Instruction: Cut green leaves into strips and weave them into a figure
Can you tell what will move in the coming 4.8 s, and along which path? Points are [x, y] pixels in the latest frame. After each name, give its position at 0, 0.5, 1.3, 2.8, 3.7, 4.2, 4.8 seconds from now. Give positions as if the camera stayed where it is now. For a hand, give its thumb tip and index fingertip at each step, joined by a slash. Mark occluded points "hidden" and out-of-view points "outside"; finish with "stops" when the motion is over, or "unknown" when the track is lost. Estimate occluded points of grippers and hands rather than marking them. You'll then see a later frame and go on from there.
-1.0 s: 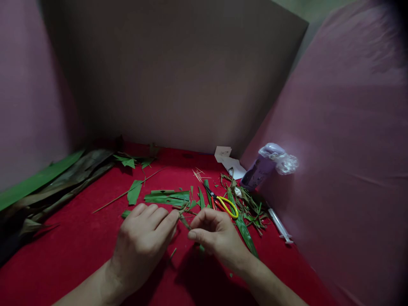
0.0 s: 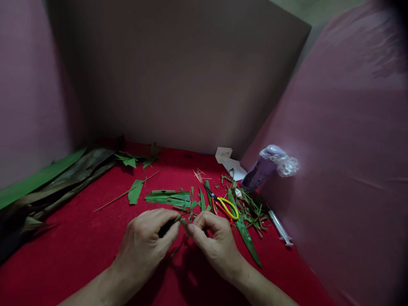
left hand: [177, 222]/[180, 222] [179, 225]/[183, 226] [180, 224]/[183, 226] [179, 222]/[183, 223] [188, 229]/[188, 233] [188, 224]/[187, 234] [188, 224]/[185, 234]
right hand: [191, 225]/[197, 238] [190, 229]/[190, 239] [193, 224]/[188, 225] [189, 225]/[188, 227] [195, 225]/[190, 222] [194, 223]/[194, 224] [201, 218]/[200, 214]

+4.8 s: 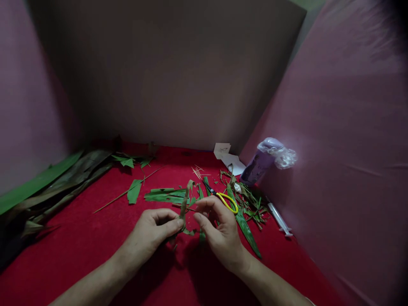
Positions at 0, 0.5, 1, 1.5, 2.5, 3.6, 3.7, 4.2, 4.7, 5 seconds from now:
woven green leaf figure: [183, 221] [188, 231] [188, 229] [185, 226] [186, 226] [185, 225] stops
left hand: [186, 221]/[183, 231] [191, 232]/[188, 245] [190, 231]/[187, 243] [189, 224]/[185, 235] [189, 227]/[187, 237] [189, 223]/[183, 233] stops
right hand: [199, 214]/[197, 210] [208, 210]/[193, 206] [206, 212]/[195, 211] [200, 217]/[193, 217] [190, 218]/[198, 219] [191, 216]/[194, 221] [190, 218]/[193, 225] [187, 221]/[190, 226] [190, 215]/[191, 216] [190, 220]/[188, 221]

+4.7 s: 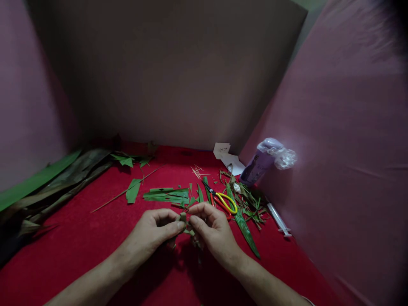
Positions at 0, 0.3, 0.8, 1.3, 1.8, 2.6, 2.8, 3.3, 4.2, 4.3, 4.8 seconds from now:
left hand: [187, 223]/[182, 231] [187, 223]/[182, 230] [188, 225]/[183, 230] [187, 222]/[185, 227] [187, 225]/[185, 230] [188, 225]/[190, 227] [187, 226]/[189, 232] [188, 224]/[196, 222] [189, 226]/[190, 235] [189, 225]/[191, 232] [184, 215]/[185, 221]
right hand: [189, 215]/[190, 216] [189, 220]/[187, 221] [186, 226]/[183, 226] [188, 219]/[190, 224] [186, 224]/[191, 229] [189, 223]/[185, 224] [187, 225]/[187, 228] [188, 222]/[186, 224] [189, 220]/[191, 223] [190, 219]/[193, 220] [188, 217]/[191, 219]

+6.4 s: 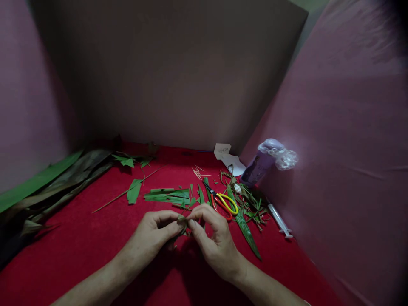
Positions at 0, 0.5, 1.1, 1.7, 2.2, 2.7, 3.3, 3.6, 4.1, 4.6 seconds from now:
left hand: [188, 224]/[188, 232] [184, 228]/[189, 235] [187, 226]/[191, 234] [187, 224]/[189, 235] [188, 227]/[190, 234] [184, 225]/[185, 242] [182, 226]/[184, 239] [181, 227]/[179, 244] [180, 226]/[185, 230] [183, 227]/[185, 233]

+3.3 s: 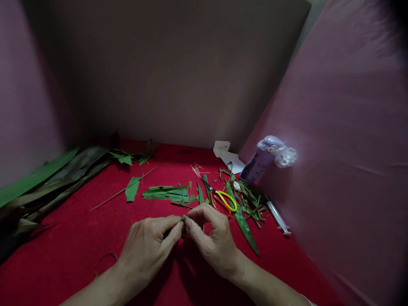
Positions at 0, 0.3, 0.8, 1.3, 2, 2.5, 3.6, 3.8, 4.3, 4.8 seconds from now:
left hand: [180, 224]/[182, 237] [180, 225]/[177, 241] [179, 224]/[184, 227] [181, 225]/[184, 230] [181, 228]/[179, 241] [177, 225]/[177, 235] [179, 228]/[177, 234] [178, 227]/[177, 234] [179, 226]/[178, 235] [175, 224]/[175, 232]
right hand: [189, 220]/[188, 225] [188, 221]/[187, 225] [191, 222]/[188, 224] [190, 222]/[189, 223] [188, 223]/[187, 221] [188, 222]/[185, 225] [192, 222]/[188, 230] [191, 221]/[187, 227] [188, 221]/[183, 222] [187, 220]/[180, 218]

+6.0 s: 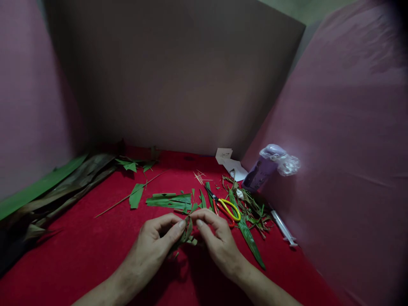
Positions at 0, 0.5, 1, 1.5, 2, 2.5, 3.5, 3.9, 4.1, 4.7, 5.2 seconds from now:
woven green leaf figure: [187, 231] [191, 238] [193, 239] [192, 233] [189, 229] [187, 230] [195, 237] [195, 238] [195, 240] [192, 235] [190, 235]
left hand: [187, 222]/[187, 237] [192, 229]/[192, 248] [192, 229]/[192, 246] [190, 231]/[190, 238] [188, 224]/[185, 235] [187, 223]/[183, 229] [195, 239]/[202, 233] [193, 234]/[201, 226] [194, 230]/[200, 238] [190, 227]/[194, 231] [189, 227]/[194, 229]
right hand: [197, 222]/[190, 225] [195, 225]/[193, 224] [197, 229]/[197, 221] [194, 225]/[192, 227] [194, 224]/[192, 229] [191, 234]/[196, 237] [198, 218]/[201, 230] [200, 219]/[202, 231] [199, 220]/[203, 232] [197, 224]/[199, 235] [193, 225]/[198, 236]

